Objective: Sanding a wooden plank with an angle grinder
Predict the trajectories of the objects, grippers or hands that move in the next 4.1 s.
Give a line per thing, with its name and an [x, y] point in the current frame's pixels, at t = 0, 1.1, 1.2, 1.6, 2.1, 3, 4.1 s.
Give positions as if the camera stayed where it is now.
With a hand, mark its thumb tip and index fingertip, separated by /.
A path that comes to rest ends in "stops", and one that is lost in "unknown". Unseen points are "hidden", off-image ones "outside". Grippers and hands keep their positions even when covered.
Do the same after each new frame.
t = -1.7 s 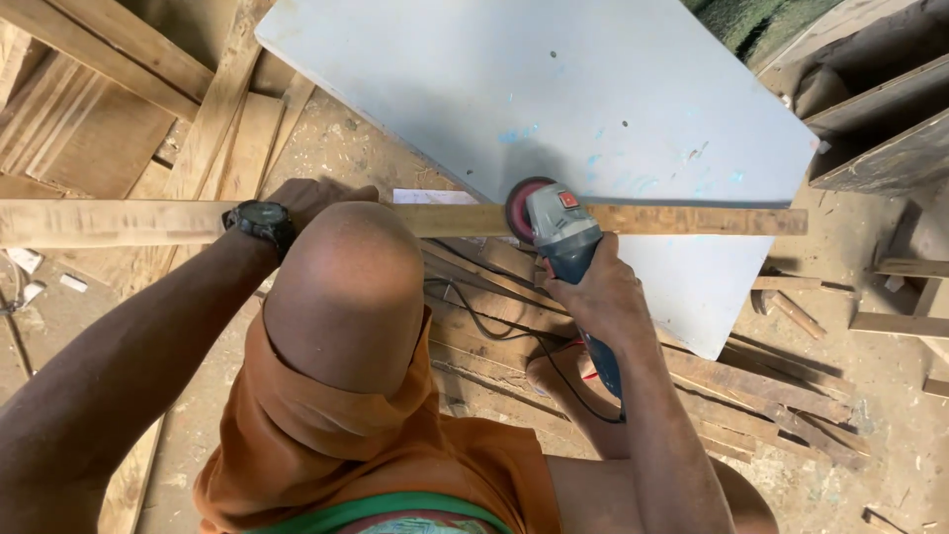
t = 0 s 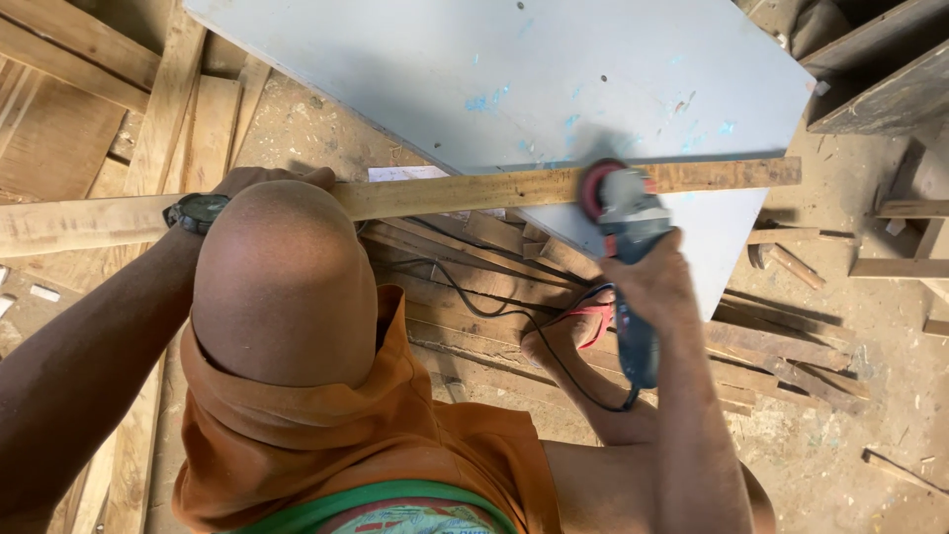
blue and grey angle grinder: [635, 240] [584, 242] [628, 244] [637, 242] [668, 222] [665, 227] [601, 211]
long wooden plank: hidden hidden hidden hidden [424, 199] [395, 197] [379, 200]
right hand: [592, 265]/[649, 249] [556, 277]/[607, 246] [588, 273]/[643, 252] [595, 268]/[652, 250] [629, 245]/[689, 226] [624, 245]/[685, 225] [567, 243]/[623, 216]

